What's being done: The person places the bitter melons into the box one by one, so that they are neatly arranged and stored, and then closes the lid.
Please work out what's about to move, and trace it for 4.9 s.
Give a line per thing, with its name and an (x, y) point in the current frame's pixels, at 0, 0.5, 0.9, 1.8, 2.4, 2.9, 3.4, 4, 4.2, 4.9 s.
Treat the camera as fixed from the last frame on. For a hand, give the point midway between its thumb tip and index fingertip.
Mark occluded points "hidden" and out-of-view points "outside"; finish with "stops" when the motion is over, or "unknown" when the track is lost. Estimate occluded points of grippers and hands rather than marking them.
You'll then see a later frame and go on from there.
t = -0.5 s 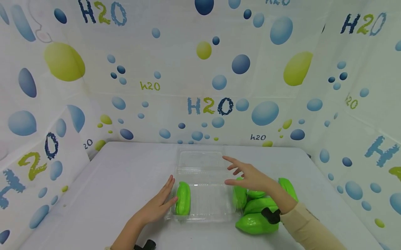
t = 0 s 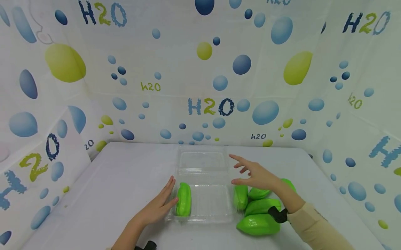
right hand: (225, 168) (234, 165) (240, 166) (248, 168) (242, 175) (239, 180) (237, 186) (237, 189) stops

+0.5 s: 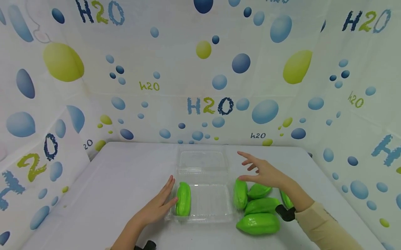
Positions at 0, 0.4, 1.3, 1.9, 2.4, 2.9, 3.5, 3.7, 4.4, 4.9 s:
right hand: (233, 165) (239, 166) (247, 168) (241, 175) (238, 180) (236, 185) (236, 189) (235, 191) (235, 190) (239, 190)

